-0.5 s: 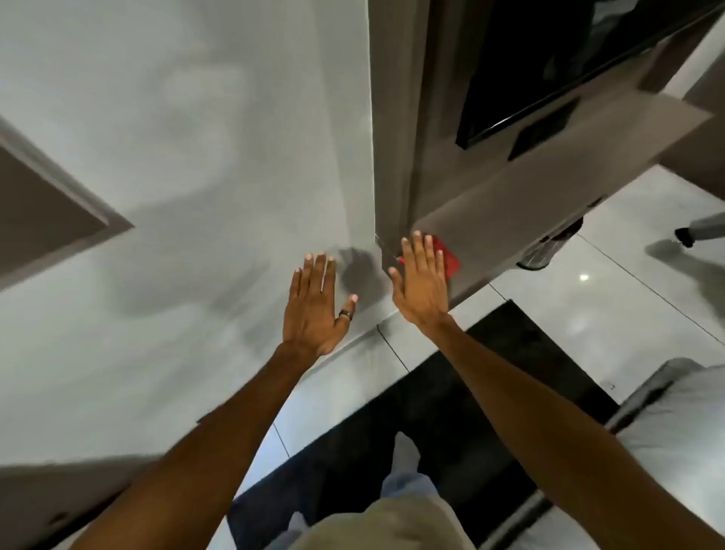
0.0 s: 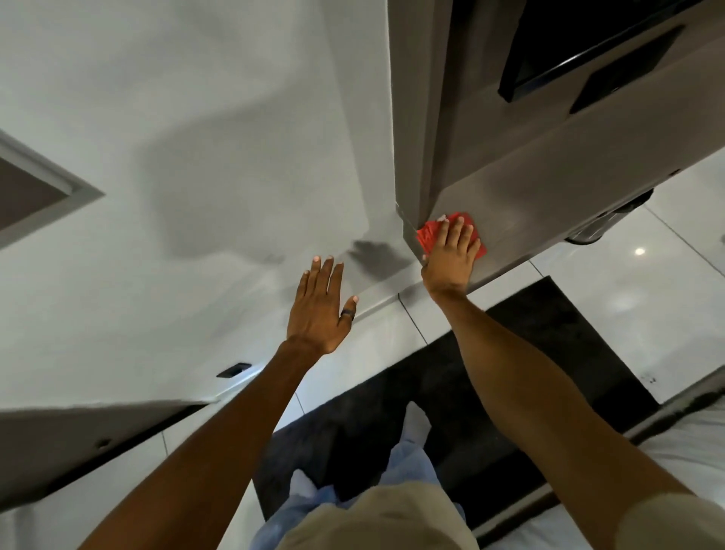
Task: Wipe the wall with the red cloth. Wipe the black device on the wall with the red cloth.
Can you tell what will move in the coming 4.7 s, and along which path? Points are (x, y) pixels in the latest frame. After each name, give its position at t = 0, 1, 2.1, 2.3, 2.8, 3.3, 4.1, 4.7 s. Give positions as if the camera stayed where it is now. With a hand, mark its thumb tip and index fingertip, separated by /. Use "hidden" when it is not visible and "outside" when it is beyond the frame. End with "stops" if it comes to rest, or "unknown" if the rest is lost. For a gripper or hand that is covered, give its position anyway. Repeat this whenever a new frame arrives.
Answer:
red cloth: (450, 235) outside outside outside outside outside outside outside
left hand: (353, 296)/(336, 261) outside outside outside outside outside outside outside
right hand: (426, 261)/(451, 221) outside outside outside outside outside outside outside

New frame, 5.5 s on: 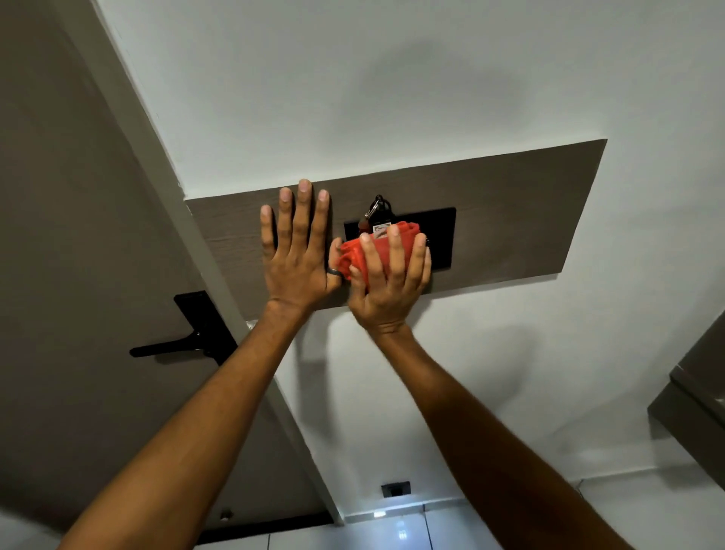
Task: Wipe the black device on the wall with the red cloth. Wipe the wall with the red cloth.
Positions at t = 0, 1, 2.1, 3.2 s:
red cloth: (379, 251) (430, 238) (510, 280) outside
left hand: (332, 233)/(311, 190) (333, 234)/(314, 191) (383, 279)/(367, 233) outside
right hand: (362, 259)/(375, 229) (423, 236)/(428, 210) (512, 275)/(516, 254) outside

